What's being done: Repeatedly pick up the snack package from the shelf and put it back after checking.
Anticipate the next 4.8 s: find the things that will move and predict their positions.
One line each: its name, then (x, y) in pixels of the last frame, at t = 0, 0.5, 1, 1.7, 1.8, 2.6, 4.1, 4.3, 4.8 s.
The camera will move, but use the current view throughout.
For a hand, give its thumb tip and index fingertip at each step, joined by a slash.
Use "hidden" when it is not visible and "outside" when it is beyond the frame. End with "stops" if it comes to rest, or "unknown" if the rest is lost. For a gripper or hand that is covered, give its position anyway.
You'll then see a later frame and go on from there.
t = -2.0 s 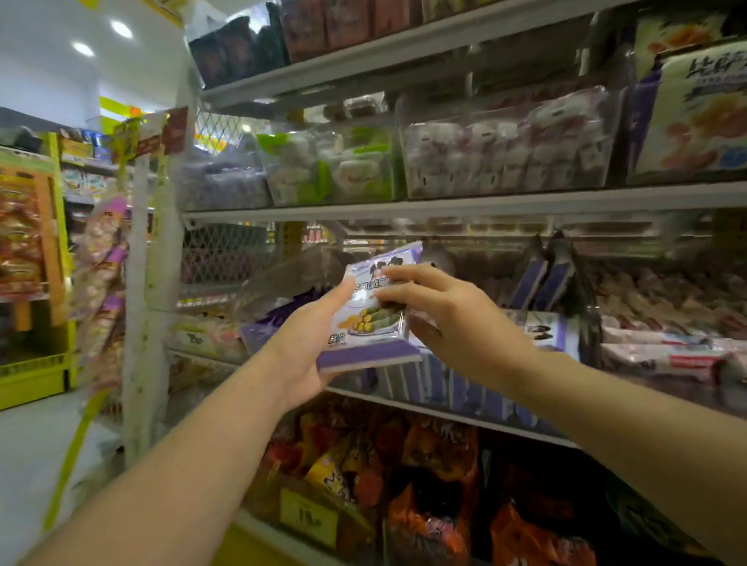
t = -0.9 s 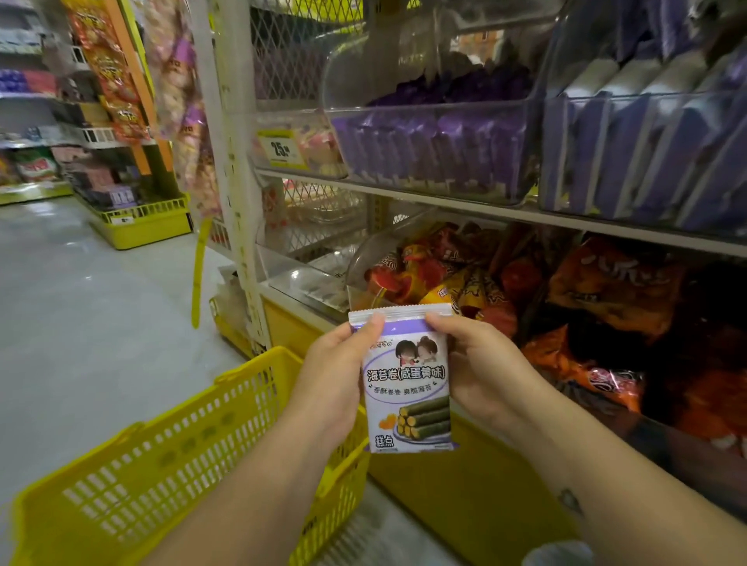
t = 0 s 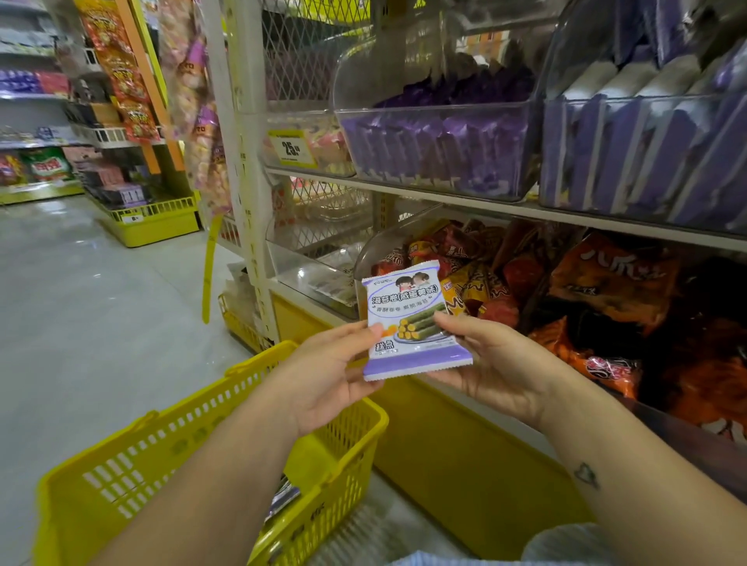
purple and white seaweed roll packet: (411, 321) (373, 316) (422, 339) (405, 367) (399, 376) (438, 373) (440, 297) (451, 292) (434, 307)
left hand: (390, 330)/(397, 327) (391, 313)/(401, 293) (400, 339)/(391, 279) (384, 328)/(371, 284) (376, 323)/(377, 294) (431, 369)/(432, 300) (411, 346)/(401, 333) (423, 347)/(408, 342) (393, 332)/(387, 294)
right hand: (430, 319)/(405, 323) (396, 330)/(381, 299) (441, 298)/(438, 286) (409, 316)/(412, 350) (407, 318)/(408, 351) (447, 297)/(424, 310) (469, 284)/(443, 263) (484, 285)/(451, 259) (456, 278)/(449, 269)

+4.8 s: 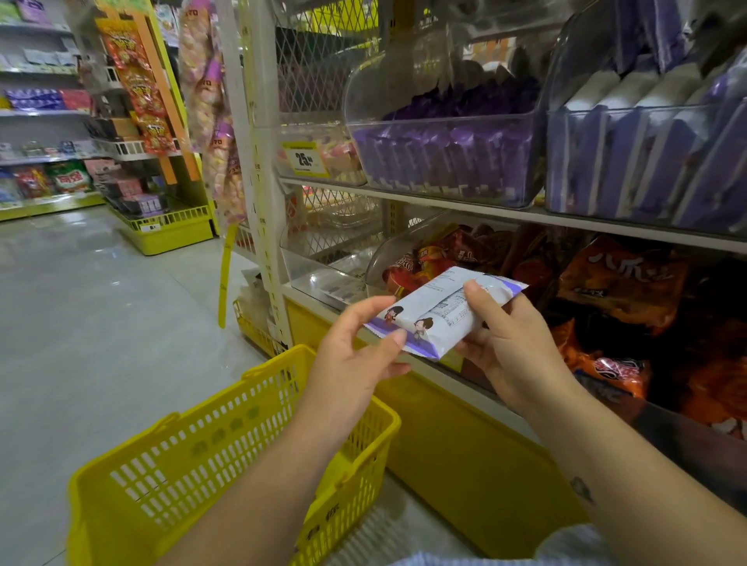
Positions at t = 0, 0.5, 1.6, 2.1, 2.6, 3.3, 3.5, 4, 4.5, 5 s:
purple and white seaweed roll packet: (444, 310) (460, 320) outside outside (736, 8) hidden hidden hidden hidden hidden
purple and white seaweed roll packet: (627, 35) (627, 35) (627, 35) (653, 18) (656, 9) outside outside outside outside outside
left hand: (405, 334)/(399, 298) (433, 367)/(436, 330) outside/(655, 2) outside outside outside outside outside outside outside
right hand: (465, 283)/(459, 274) (451, 286)/(489, 282) outside outside outside (703, 51)/(664, 53) (698, 53)/(669, 58) outside outside outside

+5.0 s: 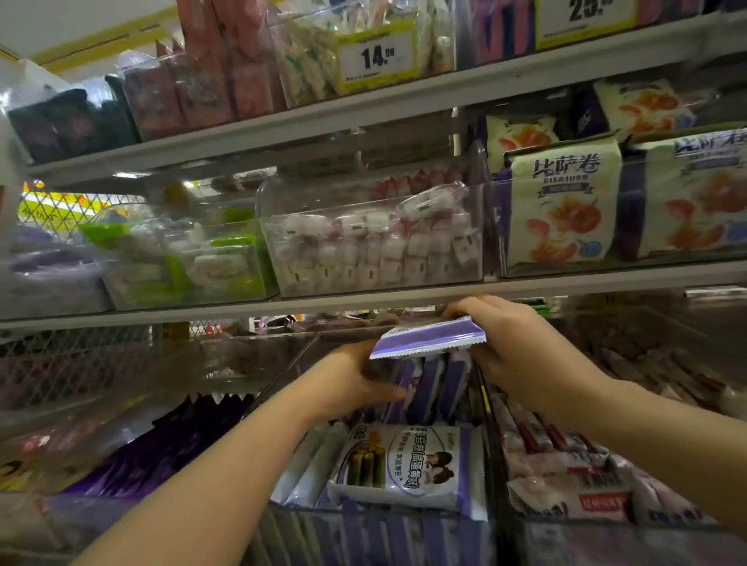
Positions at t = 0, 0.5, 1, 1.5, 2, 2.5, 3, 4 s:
purple and white seaweed roll packet: (427, 336) (359, 342) outside outside outside outside outside outside
purple and white seaweed roll packet: (385, 379) (351, 391) (319, 385) stops
left hand: (401, 393)/(407, 349) (327, 399)/(339, 379) (122, 526)/(164, 520) outside outside outside outside outside
right hand: (463, 337)/(442, 317) (402, 342)/(372, 310) outside/(133, 549) outside outside outside outside outside

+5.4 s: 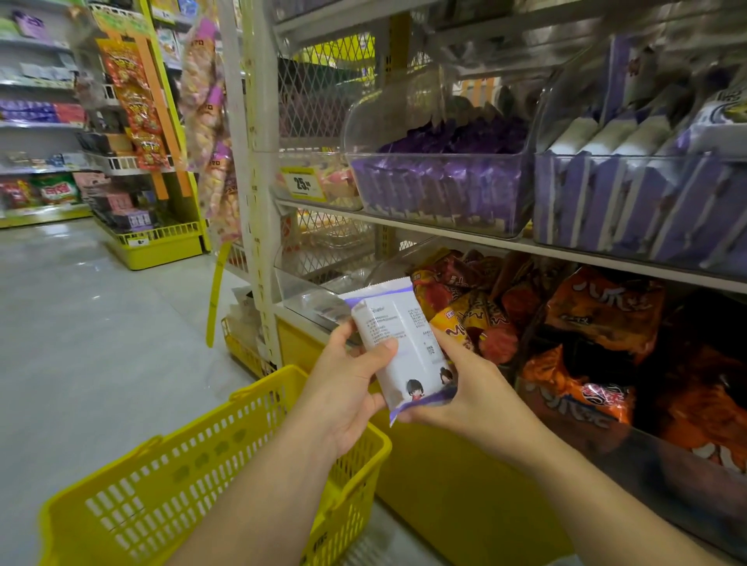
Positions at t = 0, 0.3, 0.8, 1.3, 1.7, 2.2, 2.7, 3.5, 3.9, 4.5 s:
purple and white seaweed roll packet: (399, 347) (401, 341) (399, 341) (392, 350) (386, 327) (616, 48) outside (686, 70) hidden hidden
purple and white seaweed roll packet: (624, 79) (624, 79) (624, 79) (624, 79) (624, 79) (627, 70) (629, 61) (624, 81) (614, 33) (598, 38)
left hand: (398, 343)/(381, 313) (377, 339)/(368, 315) (417, 378)/(400, 310) (362, 331)/(385, 332) (410, 291)/(396, 291) (530, 39)/(596, 47) (619, 39)/outside (624, 74)/(622, 64) (609, 35)/outside (600, 25)/outside
right hand: (388, 418)/(398, 322) (428, 358)/(413, 311) (409, 374)/(405, 314) (411, 380)/(392, 338) (399, 358)/(383, 311) (628, 101)/(604, 32) outside/(741, 4) (695, 64)/(670, 58) (680, 95)/(652, 101) (639, 110)/(612, 107)

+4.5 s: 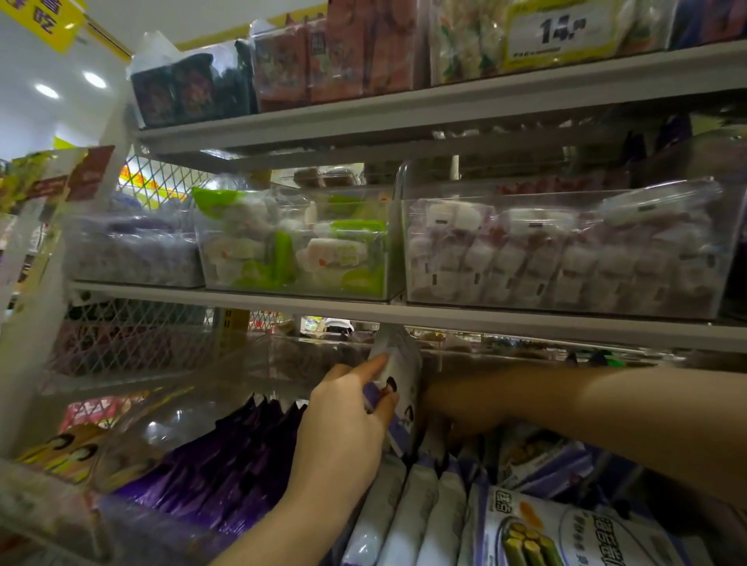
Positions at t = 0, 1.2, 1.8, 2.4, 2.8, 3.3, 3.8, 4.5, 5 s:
purple and white seaweed roll packet: hidden (516, 383) (487, 392) outside outside outside outside outside outside
purple and white seaweed roll packet: (394, 385) (457, 443) (420, 497) stops
left hand: (393, 381)/(385, 335) (440, 464)/(460, 400) (394, 465)/(428, 432) outside outside outside outside outside outside
right hand: (442, 434)/(420, 419) (569, 398)/(557, 395) (554, 406)/(514, 356) outside outside outside outside outside outside

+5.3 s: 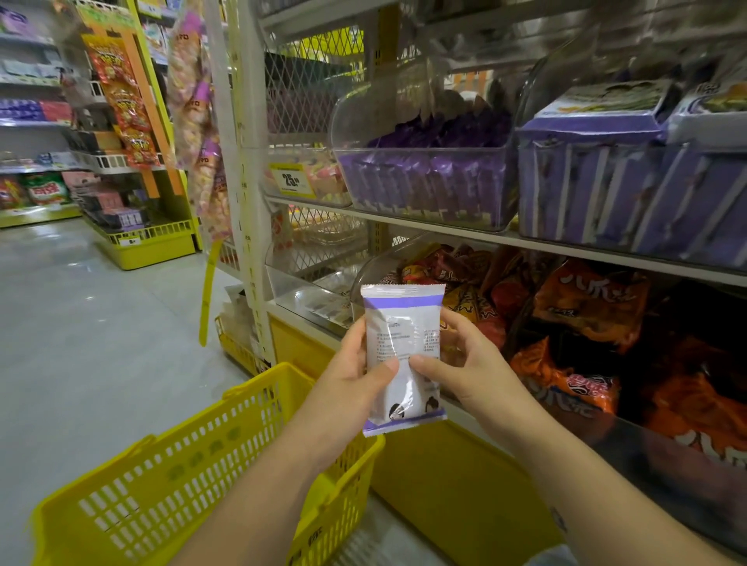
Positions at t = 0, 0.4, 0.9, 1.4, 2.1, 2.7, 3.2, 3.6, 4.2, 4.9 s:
purple and white seaweed roll packet: (403, 356) (389, 349) (368, 334) (383, 334) (412, 342) (407, 353) (404, 368) (404, 372) (425, 337) outside
left hand: (397, 358)/(404, 310) (367, 344)/(364, 300) (351, 332)/(331, 296) (385, 363)/(343, 283) (395, 376)/(403, 311) (413, 376)/(411, 321) (388, 363)/(377, 317) (379, 344)/(380, 331) (438, 362)/(410, 280) (569, 7)/outside
right hand: (410, 360)/(418, 305) (401, 359)/(405, 285) (415, 383)/(399, 335) (390, 397)/(400, 317) (418, 357)/(400, 328) (416, 344)/(394, 322) (407, 345)/(380, 323) (407, 345)/(379, 332) (421, 304)/(390, 295) outside

